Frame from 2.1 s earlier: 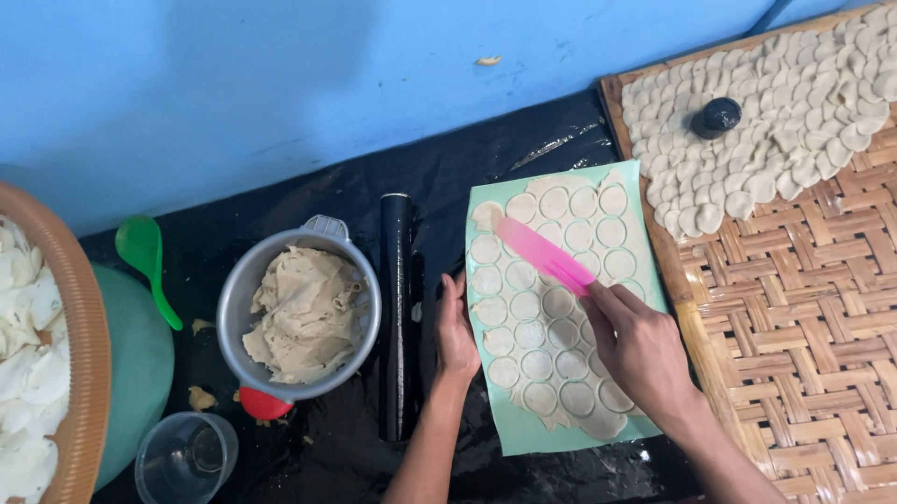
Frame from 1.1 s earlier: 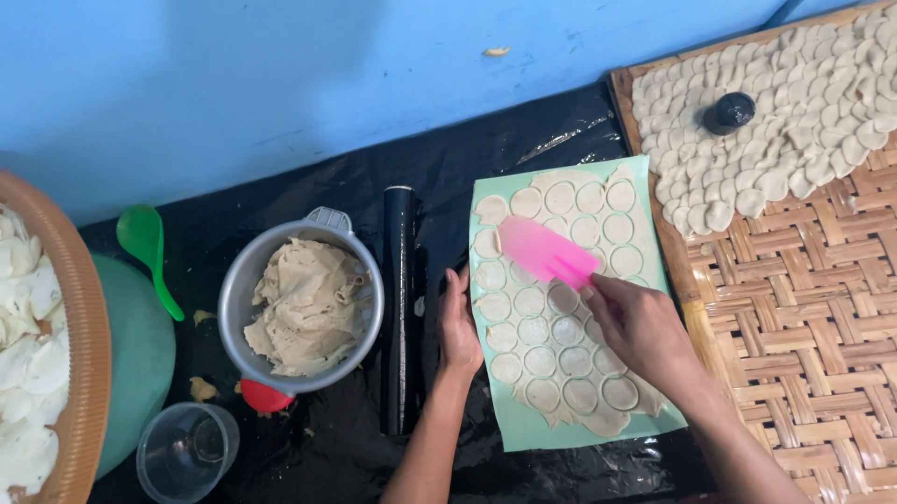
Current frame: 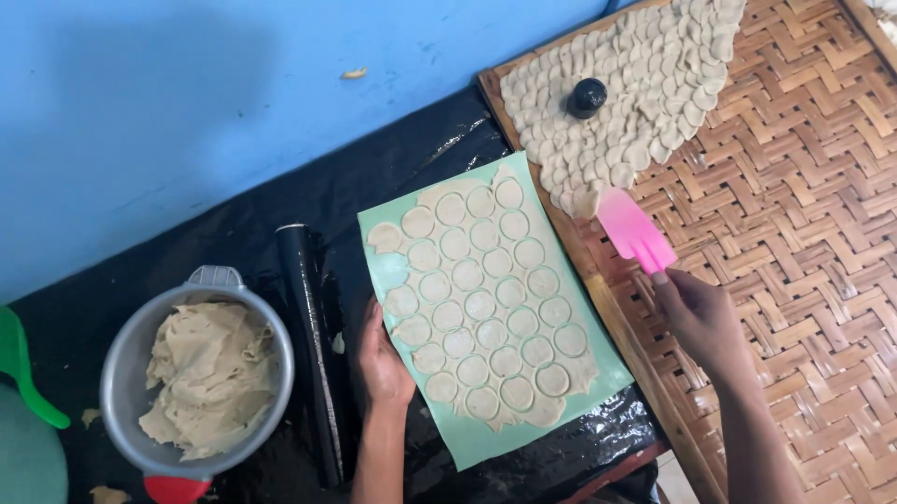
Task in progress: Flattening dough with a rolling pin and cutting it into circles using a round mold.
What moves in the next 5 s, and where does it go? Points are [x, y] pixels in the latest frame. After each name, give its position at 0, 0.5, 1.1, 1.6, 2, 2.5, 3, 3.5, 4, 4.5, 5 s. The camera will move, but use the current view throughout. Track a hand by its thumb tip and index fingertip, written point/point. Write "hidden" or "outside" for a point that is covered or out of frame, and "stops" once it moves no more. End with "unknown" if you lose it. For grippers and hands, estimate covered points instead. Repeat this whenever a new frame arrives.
pink spatula: [636, 232] [640, 240] [464, 254] [456, 254] [450, 253] [484, 247] [645, 236] [657, 237] [593, 225] [481, 298] [461, 309]
green mat with cut dough sheet: [486, 305] [486, 306] [487, 313] [487, 313] [487, 313] [486, 315] [487, 306] [487, 310] [509, 319] [496, 313] [489, 318]
dough circle: [586, 203] [572, 220] stops
dough circle: [385, 238] [385, 238] [385, 238] [385, 238] [385, 240] [428, 226] [602, 204] [614, 183] hidden hidden hidden
right hand: [659, 278]/[652, 286] [659, 280]/[669, 273] [495, 298]/[506, 282] [485, 294]/[494, 277] [481, 289]/[490, 275] [519, 289]/[513, 290] [659, 280]/[661, 284] [675, 281]/[688, 271] [635, 264]/[638, 245] [533, 327]/[531, 305] [506, 350]/[514, 328]

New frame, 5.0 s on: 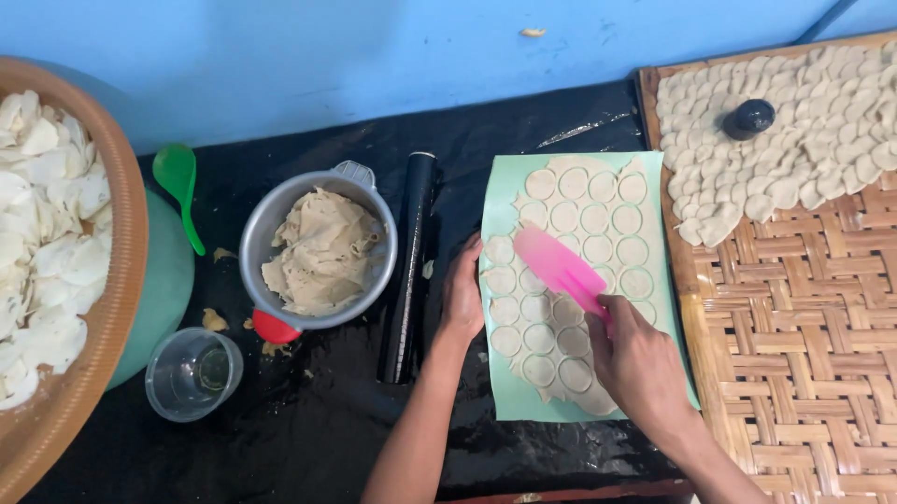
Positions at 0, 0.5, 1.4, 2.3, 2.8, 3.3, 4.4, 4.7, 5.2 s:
pink spatula: [562, 267] [559, 276] [556, 274] [755, 288] [771, 282] [809, 299] [561, 322] stops
green mat with cut dough sheet: [583, 287] [580, 296] [587, 293] [583, 295] [593, 324] [594, 324] [581, 316] stops
dough circle: [499, 249] [499, 249] [499, 249] [736, 242] [733, 242] hidden hidden hidden hidden
left hand: [476, 241]/[499, 224] [478, 243]/[503, 226] [467, 237]/[505, 224] [475, 244]/[493, 235] [480, 267]/[498, 260] [484, 265]/[512, 255] [467, 252]/[511, 248] stops
right hand: [589, 318]/[603, 304] [581, 323]/[594, 313] [578, 322]/[590, 309] [752, 345]/[751, 343] [782, 330]/[788, 330] [799, 350]/[820, 350] [583, 373]/[597, 361] stops

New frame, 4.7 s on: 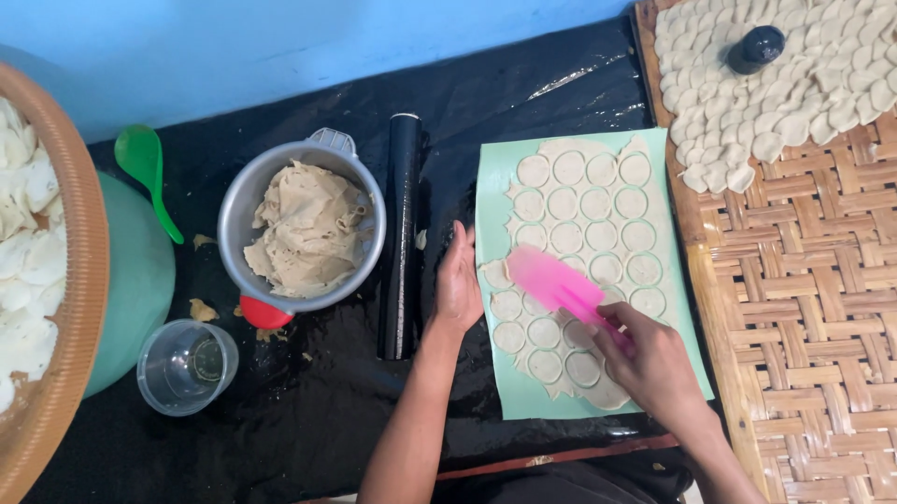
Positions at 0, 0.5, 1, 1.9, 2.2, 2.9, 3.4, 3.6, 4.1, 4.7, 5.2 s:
pink spatula: [559, 284] [563, 283] [548, 288] [818, 202] [806, 208] [749, 225] [631, 232] [626, 230] [614, 229] [713, 207] [840, 191]
green mat with cut dough sheet: [589, 274] [587, 274] [590, 274] [587, 277] [606, 286] [623, 276] stops
dough circle: [498, 274] [498, 274] [495, 274] [816, 156] [789, 165] hidden hidden hidden hidden hidden hidden
dough circle: [530, 204] [530, 204] [530, 204] [530, 204] [530, 204] [530, 204] [530, 204] [530, 204] [562, 208] [675, 167] [831, 146]
left hand: [454, 225]/[500, 213] [452, 224]/[498, 211] [458, 223]/[501, 213] [480, 225]/[507, 211] [496, 231]/[522, 217] [494, 220]/[534, 209] [494, 225]/[535, 213] [495, 226]/[537, 214] [496, 227]/[537, 213] [499, 227]/[541, 213] [497, 226]/[534, 212]
right hand: [593, 331]/[603, 313] [594, 333]/[608, 317] [586, 332]/[587, 324] [824, 255]/[820, 259] [815, 254]/[817, 257] [766, 286]/[780, 273] [657, 282]/[672, 270] [651, 281]/[667, 270] [638, 279]/[653, 262] [728, 269]/[723, 266] [838, 240]/[843, 241]

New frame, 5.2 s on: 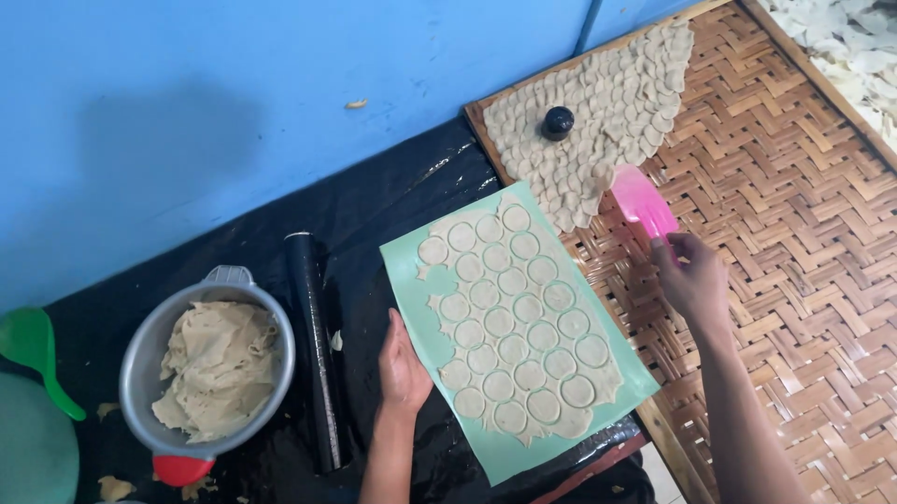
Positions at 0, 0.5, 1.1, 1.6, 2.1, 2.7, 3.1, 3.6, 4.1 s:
pink spatula: [645, 204] [664, 201] [490, 257] [487, 260] [480, 258] [526, 242] [470, 275] [471, 277] [527, 233]
dough circle: [433, 251] [433, 251] [433, 251] [433, 251] [427, 251] [476, 223] [415, 270] [416, 272] [478, 218]
left hand: [391, 313]/[423, 289] [389, 310]/[422, 286] [386, 312]/[423, 288] [395, 313]/[429, 292] [395, 313]/[429, 292] [394, 311]/[427, 291] [391, 312]/[423, 291] [420, 310]/[430, 295] [421, 310]/[431, 296]
right hand: [658, 241]/[666, 239] [673, 241]/[689, 238] [519, 297]/[529, 282] [514, 297]/[523, 282] [509, 296]/[518, 283] [554, 283]/[552, 286] [502, 307]/[509, 295] [503, 311]/[511, 296] [554, 278]/[558, 274]

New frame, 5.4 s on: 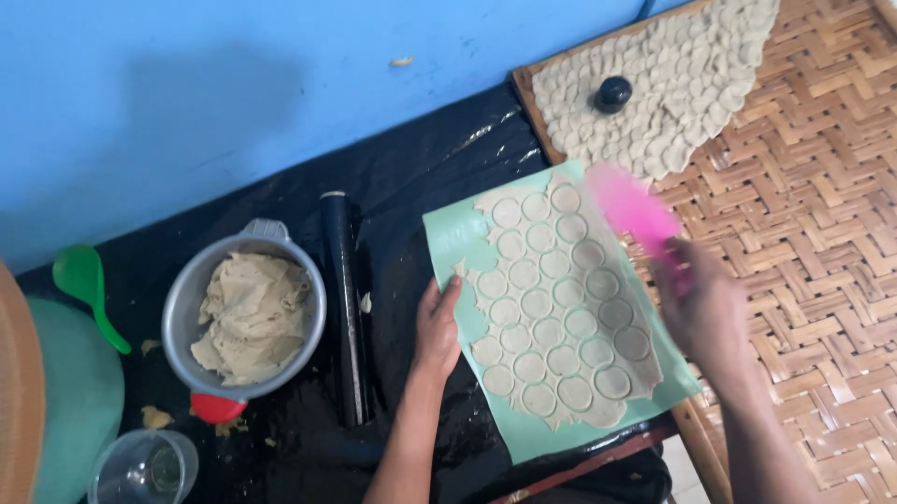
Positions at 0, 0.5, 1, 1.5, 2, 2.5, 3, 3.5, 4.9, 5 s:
pink spatula: [638, 213] [506, 272] [517, 262] [560, 287] [555, 288] [547, 291] [560, 269] [703, 213] [491, 267] [491, 267]
green mat with cut dough sheet: [555, 305] [555, 306] [555, 303] [554, 301] [554, 302] [556, 304] [555, 302] [552, 304] [464, 292] [464, 292]
dough circle: [492, 284] [492, 284] [492, 284] [492, 284] [492, 284] [491, 283] [510, 253] [665, 176] hidden hidden
left hand: [456, 279]/[466, 263] [460, 279]/[468, 261] [450, 280]/[464, 261] [437, 277]/[461, 262] [438, 277]/[461, 262] [438, 277]/[462, 261] [437, 277]/[460, 262] [435, 276]/[458, 261] [349, 294]/[370, 272] [350, 294]/[369, 273]
right hand: [658, 265]/[668, 248] [542, 308]/[545, 289] [551, 304]/[558, 287] [592, 329]/[604, 313] [588, 328]/[597, 312] [579, 328]/[587, 310] [598, 313]/[593, 303] [708, 257]/[724, 253] [525, 304]/[533, 287] [524, 304]/[532, 288]

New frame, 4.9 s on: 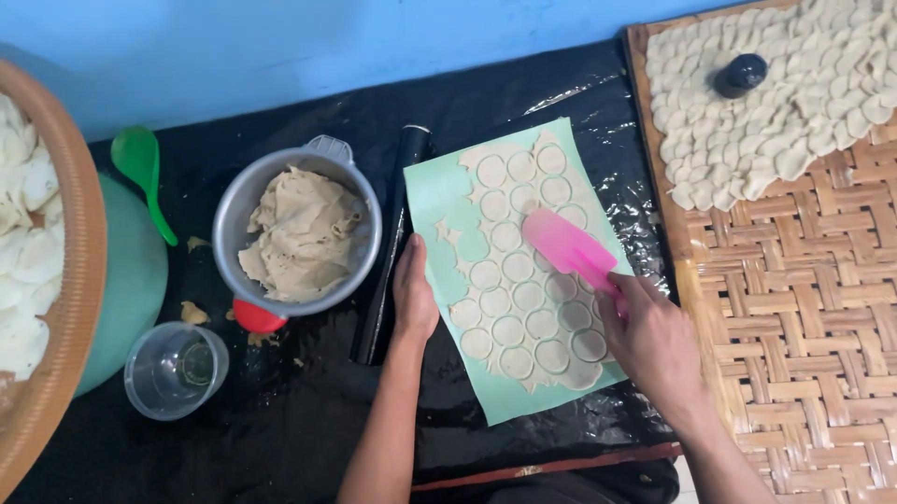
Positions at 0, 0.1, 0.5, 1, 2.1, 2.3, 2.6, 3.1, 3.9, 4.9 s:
pink spatula: [572, 249] [572, 249] [564, 251] [558, 254] [706, 243] [739, 245] [729, 249] [757, 247] [565, 226] [547, 218]
dough circle: [506, 237] [506, 237] [506, 237] [509, 238] [670, 206] [707, 202] [693, 207] stops
left hand: [413, 241]/[434, 223] [414, 241]/[433, 223] [414, 241]/[434, 224] [415, 242]/[434, 225] [414, 242]/[433, 228] [415, 240]/[434, 227] [417, 240]/[436, 226] [420, 235]/[439, 221] [422, 226]/[442, 209] [423, 225]/[440, 208]
right hand: [601, 297]/[611, 281] [599, 297]/[610, 282] [595, 296]/[605, 283] [587, 296]/[596, 280] [716, 303]/[712, 295] [747, 299]/[745, 292] [743, 300]/[741, 297] [757, 303]/[773, 294] [585, 270]/[598, 255] [574, 267]/[568, 262]

